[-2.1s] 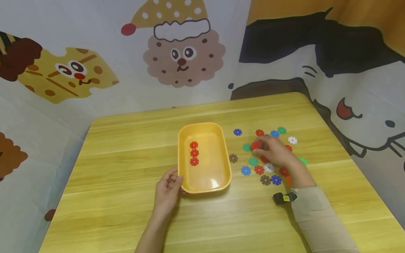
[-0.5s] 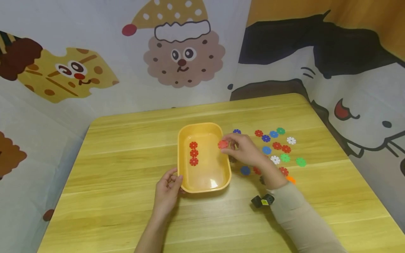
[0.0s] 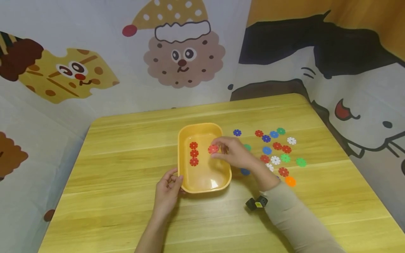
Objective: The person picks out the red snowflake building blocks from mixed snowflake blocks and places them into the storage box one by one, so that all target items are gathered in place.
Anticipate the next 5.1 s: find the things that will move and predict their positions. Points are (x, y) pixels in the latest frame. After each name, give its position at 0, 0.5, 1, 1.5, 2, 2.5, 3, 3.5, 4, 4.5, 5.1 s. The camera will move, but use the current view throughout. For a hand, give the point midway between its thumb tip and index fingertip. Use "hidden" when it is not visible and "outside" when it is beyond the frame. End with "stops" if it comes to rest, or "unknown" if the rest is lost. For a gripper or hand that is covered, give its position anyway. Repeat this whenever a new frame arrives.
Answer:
red snowflake block: (213, 149) (203, 152) (197, 158) (195, 166) (195, 171) stops
right hand: (212, 151) (202, 155) (194, 162) (193, 171) (194, 174) (199, 158) (212, 145) (226, 140) (239, 136) (251, 133) (258, 134)

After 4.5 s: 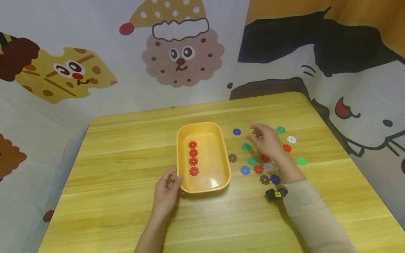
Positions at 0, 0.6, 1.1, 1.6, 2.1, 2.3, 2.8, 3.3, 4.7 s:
red snowflake block: (258, 132) (259, 132) (256, 134) (255, 135) (254, 137) (253, 137) (253, 138) (240, 137) (211, 147)
right hand: (251, 132) (258, 134) (256, 138) (256, 136) (256, 137) (255, 136) (253, 139) (239, 138) (210, 150)

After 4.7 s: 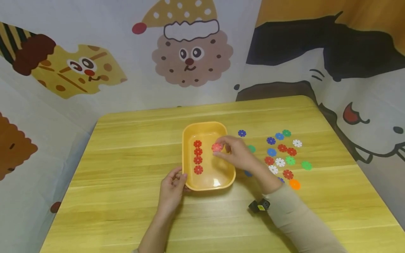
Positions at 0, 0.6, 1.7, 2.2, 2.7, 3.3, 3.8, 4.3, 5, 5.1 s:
red snowflake block: (217, 147) (202, 157) (199, 179) stops
right hand: (216, 150) (201, 160) (198, 182) (201, 162) (216, 151) (234, 148) (251, 144) (265, 143) (279, 144) (281, 144)

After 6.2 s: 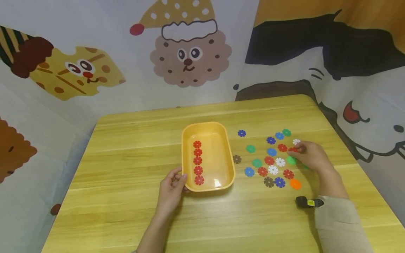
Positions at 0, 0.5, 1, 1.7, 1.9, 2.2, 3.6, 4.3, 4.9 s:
red snowflake block: (293, 150) (295, 150) (292, 147) (262, 140) (252, 137) (242, 138) (215, 136) (205, 139) (206, 142)
right hand: (293, 151) (293, 150) (291, 148) (262, 140) (251, 139) (241, 139) (213, 137) (204, 140) (206, 143)

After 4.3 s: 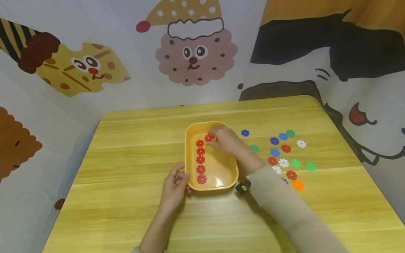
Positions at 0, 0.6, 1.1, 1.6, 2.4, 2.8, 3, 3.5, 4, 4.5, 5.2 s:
right hand: (207, 139) (209, 142) (210, 134) (220, 134) (240, 137) (250, 138) (255, 139) (267, 140) (272, 143) (278, 143) (285, 145)

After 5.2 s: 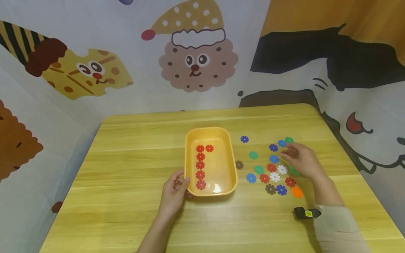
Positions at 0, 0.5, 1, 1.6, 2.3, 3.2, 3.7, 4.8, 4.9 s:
red snowflake block: (285, 153) (285, 154) (285, 155) (285, 156) (284, 154) (262, 149) (251, 148) (225, 146) (223, 146)
right hand: (284, 151) (285, 154) (285, 156) (284, 158) (284, 155) (260, 149) (250, 149) (224, 148) (222, 148)

